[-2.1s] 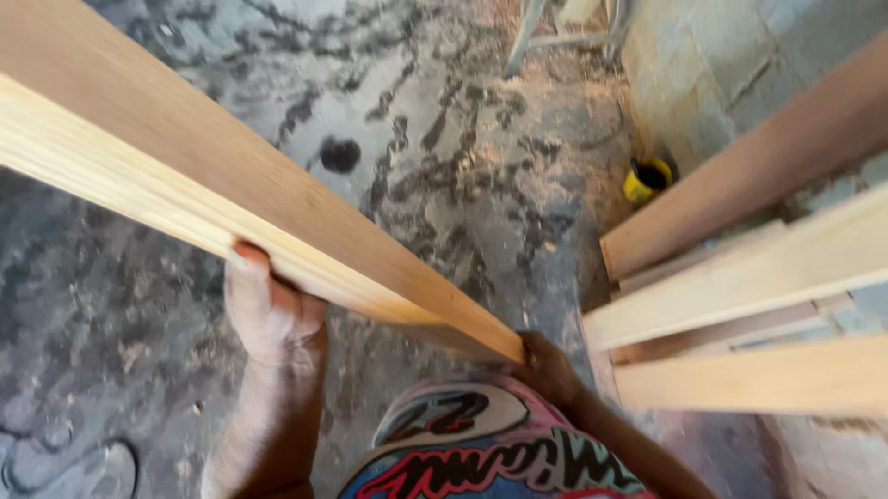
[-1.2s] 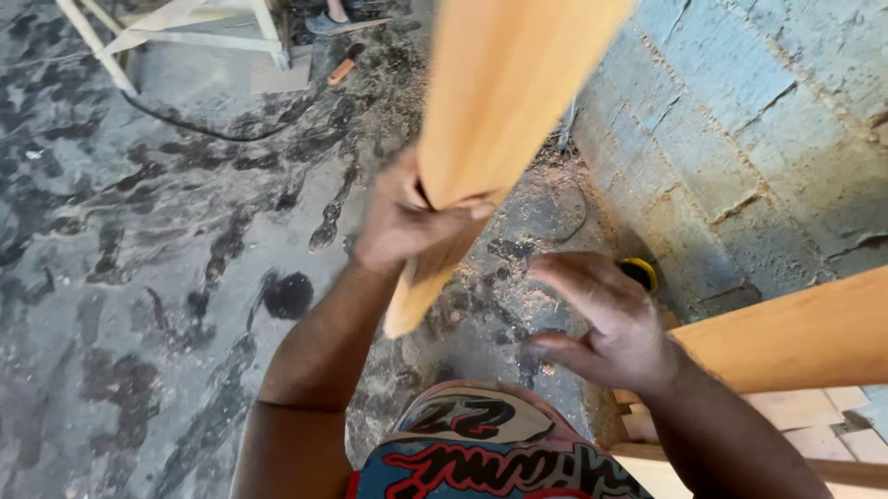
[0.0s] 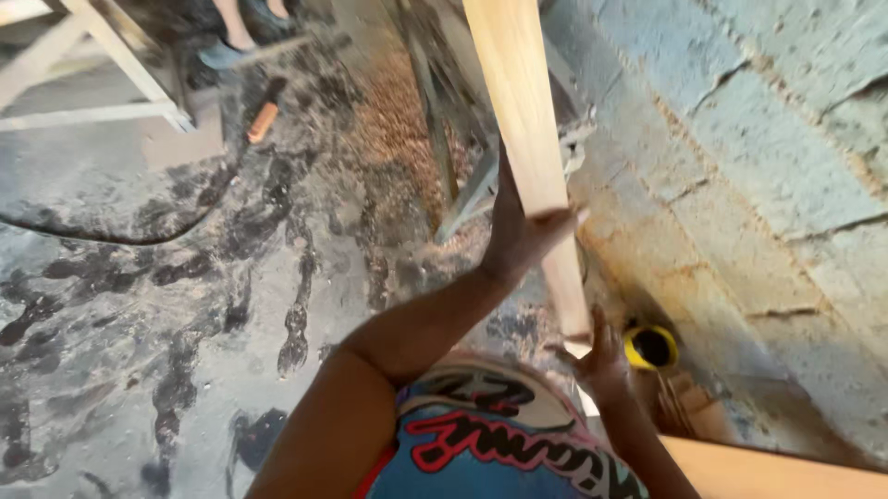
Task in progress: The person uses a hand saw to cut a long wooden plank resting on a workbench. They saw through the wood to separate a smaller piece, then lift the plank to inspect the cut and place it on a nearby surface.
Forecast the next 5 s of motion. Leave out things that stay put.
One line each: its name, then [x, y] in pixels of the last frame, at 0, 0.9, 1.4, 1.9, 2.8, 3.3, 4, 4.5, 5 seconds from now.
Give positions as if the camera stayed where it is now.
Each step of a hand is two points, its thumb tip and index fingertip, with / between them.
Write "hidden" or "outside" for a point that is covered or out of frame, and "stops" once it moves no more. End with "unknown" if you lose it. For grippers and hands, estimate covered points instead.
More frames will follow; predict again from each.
long light wooden plank: [529, 139] [510, 44] [518, 56] [508, 26] [541, 67] [520, 35] [521, 40] [510, 48] [480, 18]
left hand: [579, 210]/[523, 138] [528, 69]/[496, 56] [480, 65]/[475, 42] [567, 55]/[562, 29] [558, 48]/[561, 36] [558, 55]/[560, 32] [561, 53]/[559, 36] [494, 31]/outside outside
right hand: [555, 345]/[598, 303] [580, 185]/[596, 191] [555, 129]/[575, 118] [553, 174]/[568, 177] [553, 194]/[544, 202] [572, 171]/[554, 180] [563, 174]/[555, 190] [534, 112]/[565, 93] [542, 113]/[564, 108]

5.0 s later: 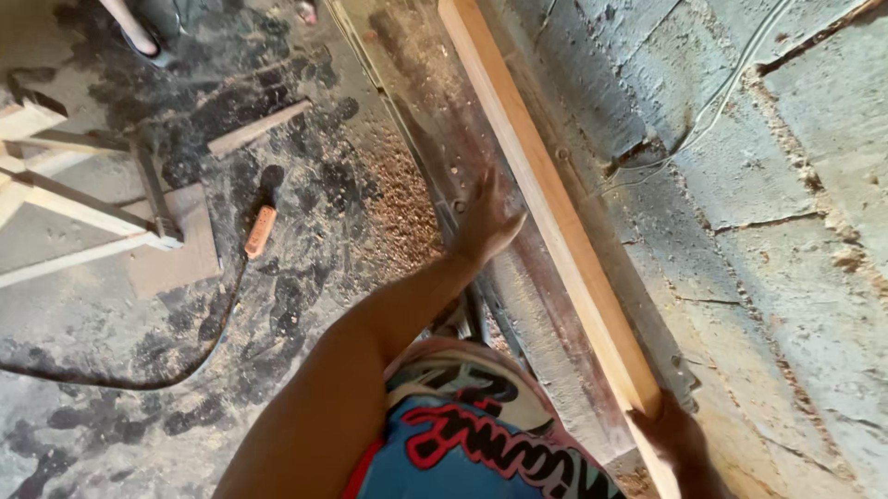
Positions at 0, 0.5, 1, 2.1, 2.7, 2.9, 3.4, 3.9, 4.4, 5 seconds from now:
long light wooden plank: [547, 205] [539, 180] [531, 162] [513, 135] [508, 108] [507, 91] [499, 72] [490, 45] [484, 31] [476, 13]
left hand: [526, 214]/[488, 164] [554, 131]/[514, 92] [538, 103]/[505, 62] [524, 68]/[488, 34] [512, 54]/[476, 10] [509, 45]/outside [496, 26]/outside [489, 4]/outside outside outside
right hand: [632, 414]/[659, 391] [623, 406]/[645, 371] [620, 376]/[644, 349] [601, 348]/[627, 323] [599, 321]/[623, 303] [596, 303]/[619, 287] [585, 270]/[609, 257] [575, 243]/[601, 231] [564, 217]/[587, 204] [555, 201]/[578, 189]

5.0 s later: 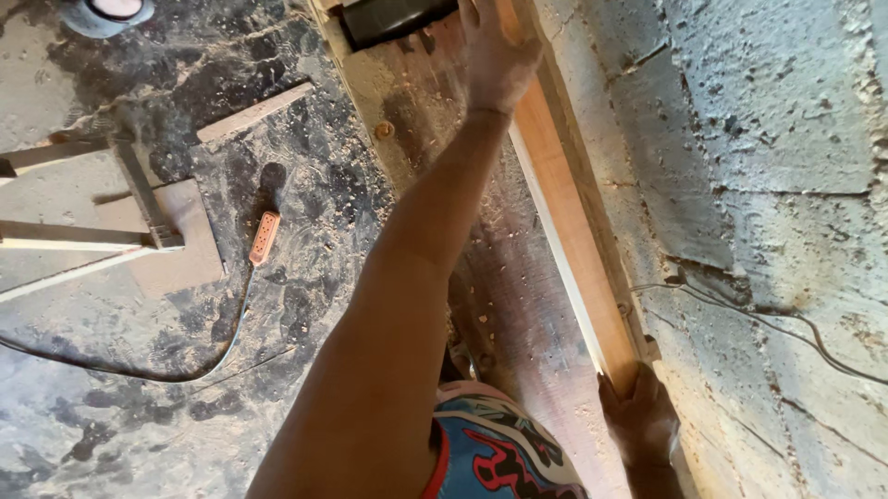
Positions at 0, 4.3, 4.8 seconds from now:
long light wooden plank: [534, 122] outside outside
right hand: [603, 376]/[635, 368] [542, 214]/[574, 194] [528, 177]/[562, 155]

